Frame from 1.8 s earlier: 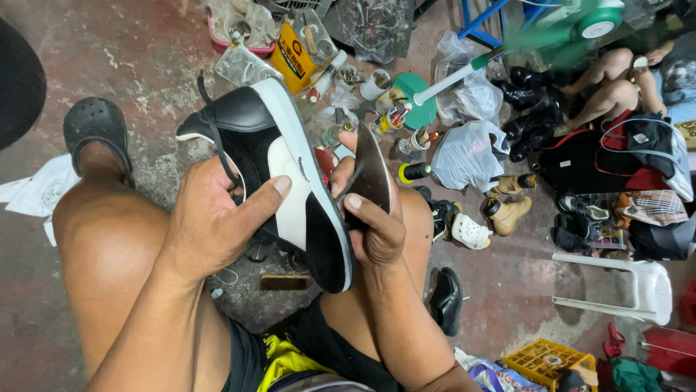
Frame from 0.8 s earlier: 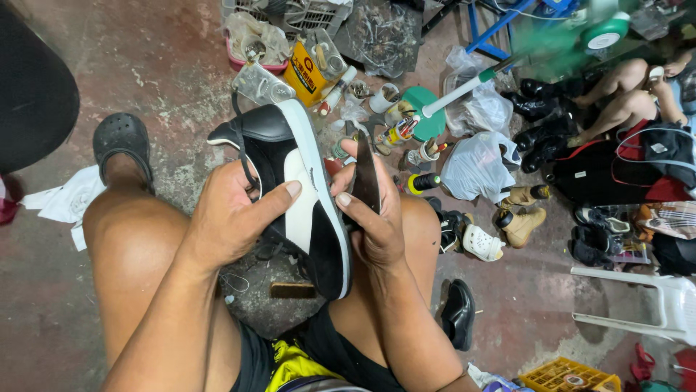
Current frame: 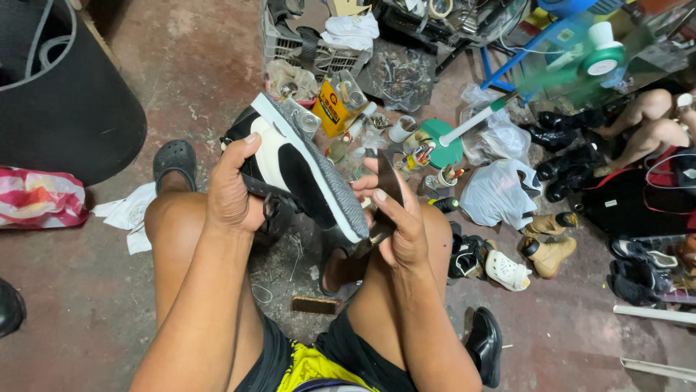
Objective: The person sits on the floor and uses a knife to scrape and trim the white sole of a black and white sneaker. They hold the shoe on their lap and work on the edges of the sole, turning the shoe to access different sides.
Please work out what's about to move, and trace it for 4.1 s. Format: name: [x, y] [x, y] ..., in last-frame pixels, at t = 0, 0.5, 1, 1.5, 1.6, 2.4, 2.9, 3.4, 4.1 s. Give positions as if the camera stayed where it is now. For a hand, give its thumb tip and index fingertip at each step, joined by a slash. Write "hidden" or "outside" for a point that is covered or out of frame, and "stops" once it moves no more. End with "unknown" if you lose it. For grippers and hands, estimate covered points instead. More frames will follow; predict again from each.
black and white sneaker: [296, 174] [319, 199] [370, 254] [378, 244] [371, 241] [324, 198] [327, 179] [325, 169] [311, 179]
curved-blade knife: [387, 196] [410, 244] [471, 293] [462, 293] [457, 286] [406, 228] [390, 220] [384, 242] [409, 236]
left hand: [255, 137]/[277, 119] [288, 174]/[302, 158] [375, 269]/[368, 230] [392, 272]/[371, 248] [388, 271]/[358, 251] [355, 263]/[379, 218] [363, 242]/[367, 193] [367, 248]/[362, 186] [347, 243]/[361, 196]
right hand: [379, 193]/[370, 162] [413, 253]/[395, 208] [492, 288]/[457, 252] [435, 300]/[456, 251] [427, 295]/[449, 247] [382, 243]/[396, 199] [389, 217]/[380, 200] [392, 224]/[380, 215] [395, 223]/[389, 213]

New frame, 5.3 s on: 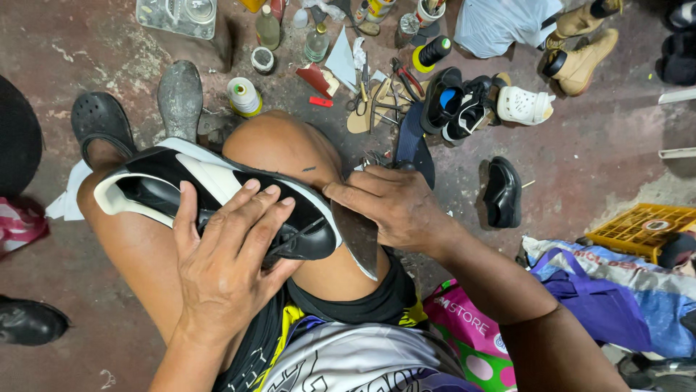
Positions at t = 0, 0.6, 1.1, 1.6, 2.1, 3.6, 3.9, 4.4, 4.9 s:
black and white sneaker: [220, 194] [224, 185] [210, 187] [195, 184] [194, 179] stops
curved-blade knife: [359, 223] [381, 176] [357, 226] [348, 225] [342, 208] [343, 216] [342, 221] [338, 210] [331, 198]
left hand: [299, 251]/[285, 203] [306, 245]/[286, 198] [295, 249]/[277, 197] [283, 249]/[267, 193] [285, 239]/[264, 187] [278, 246]/[258, 188] [280, 243]/[258, 190] [280, 239]/[261, 186] [285, 238]/[263, 188]
right hand: [348, 218]/[329, 189] [338, 207]/[335, 202] [345, 225]/[331, 189] [338, 218]/[323, 188] [336, 210]/[317, 174] [335, 213]/[316, 187] [339, 213]/[311, 183] [326, 217]/[317, 181] [318, 206]/[305, 168]

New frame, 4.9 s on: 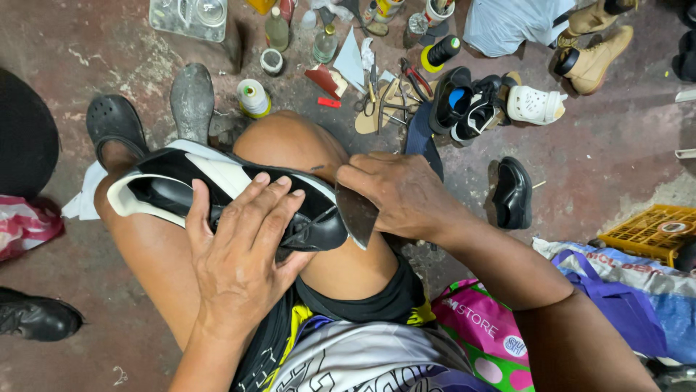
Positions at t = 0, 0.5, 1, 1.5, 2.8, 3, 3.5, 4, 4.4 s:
black and white sneaker: [228, 191] [221, 191] [214, 189] [224, 192] [220, 197] [218, 196] [215, 209] [209, 198] [200, 194]
curved-blade knife: [357, 205] [349, 207] [353, 215] [350, 204] [342, 213] [335, 206] [333, 210] [336, 224] [325, 214]
left hand: [313, 243]/[296, 196] [305, 248]/[288, 197] [299, 247]/[285, 198] [311, 246]/[293, 197] [306, 251]/[289, 206] [302, 249]/[286, 204] [295, 274]/[266, 234] [297, 258]/[281, 213] [289, 255]/[273, 216]
right hand: [344, 213]/[333, 176] [334, 213]/[322, 176] [338, 216]/[339, 192] [339, 217]/[333, 179] [331, 218]/[320, 185] [321, 213]/[315, 177] [317, 220]/[319, 188] [324, 228]/[315, 195] [311, 216]/[305, 187]

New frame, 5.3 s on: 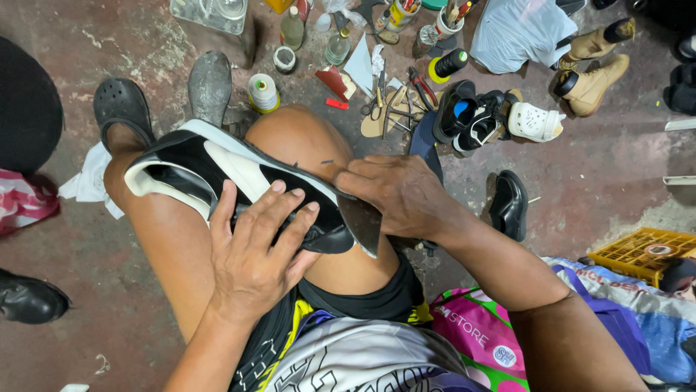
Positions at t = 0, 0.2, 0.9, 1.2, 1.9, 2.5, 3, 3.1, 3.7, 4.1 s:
black and white sneaker: [241, 183] [236, 180] [230, 182] [232, 184] [227, 191] [226, 197] [228, 200] [227, 209] [247, 209] [243, 213]
curved-blade knife: [360, 212] [355, 203] [349, 204] [341, 193] [336, 201] [334, 220] [329, 212] [334, 218] [340, 232] [342, 233]
left hand: [318, 248]/[312, 210] [317, 246]/[308, 205] [312, 248]/[302, 206] [312, 249]/[302, 208] [306, 255]/[296, 215] [305, 262]/[296, 226] [309, 270]/[295, 229] [317, 290]/[277, 240] [283, 203]/[223, 206] [278, 206]/[249, 189]
right hand: [350, 217]/[345, 188] [345, 206]/[338, 177] [339, 203]/[331, 180] [329, 204]/[328, 173] [326, 209]/[321, 182] [325, 222]/[314, 188] [332, 217]/[321, 186] [330, 230]/[324, 194] [345, 227]/[336, 202] [339, 229]/[336, 208]

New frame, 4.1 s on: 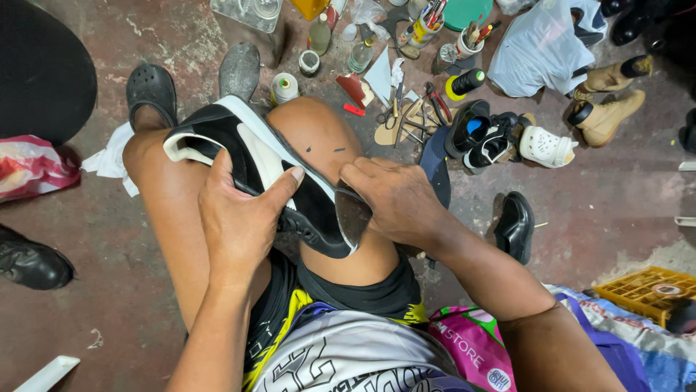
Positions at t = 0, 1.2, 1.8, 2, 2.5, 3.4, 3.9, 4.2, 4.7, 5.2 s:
black and white sneaker: [264, 174] [193, 162] [182, 162] [170, 172] [172, 179] [170, 178] [159, 175] stops
curved-blade knife: [352, 209] [306, 190] [292, 181] [293, 197] [294, 210] [284, 207] [280, 188] [283, 189] [277, 184] [274, 188]
left hand: [297, 172]/[272, 154] [216, 151]/[192, 146] [206, 149]/[178, 146] [190, 161]/[172, 152] [198, 175]/[169, 157] [193, 170]/[166, 156] [181, 175]/[157, 148] stops
right hand: [350, 206]/[350, 184] [302, 192]/[288, 167] [288, 180]/[285, 160] [284, 192]/[282, 173] [295, 203]/[278, 180] [280, 201]/[270, 178] [273, 181]/[266, 159] [281, 182]/[273, 162] [270, 182]/[264, 160] [267, 182]/[260, 160]

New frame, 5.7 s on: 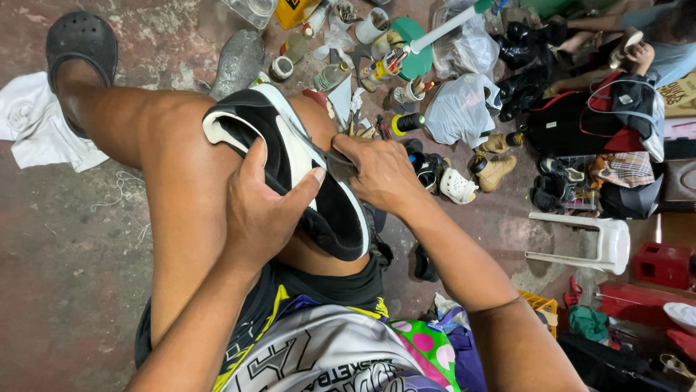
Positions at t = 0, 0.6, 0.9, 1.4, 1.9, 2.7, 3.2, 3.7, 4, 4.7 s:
black and white sneaker: [294, 169] [295, 182] [302, 198] [306, 234] [238, 243] [288, 126] [326, 193] [330, 273] [320, 261] [322, 243]
curved-blade knife: [344, 168] [401, 190] [402, 201] [379, 221] [382, 233] [385, 121] [435, 160] [388, 262] [386, 231] [395, 201]
left hand: [317, 170]/[298, 145] [313, 188]/[296, 144] [322, 215]/[305, 170] [328, 255]/[314, 205] [185, 201]/[256, 172] [291, 101]/[299, 61] [340, 171]/[338, 148] [337, 262]/[335, 238] [337, 269]/[316, 240] [335, 254]/[319, 225]
right hand: [354, 172]/[346, 152] [393, 172]/[370, 152] [380, 210]/[361, 197] [348, 241]/[341, 209] [342, 246]/[319, 213] [334, 129]/[328, 96] [421, 168]/[419, 135] [388, 247]/[378, 242] [364, 235]/[376, 230] [349, 227]/[372, 221]

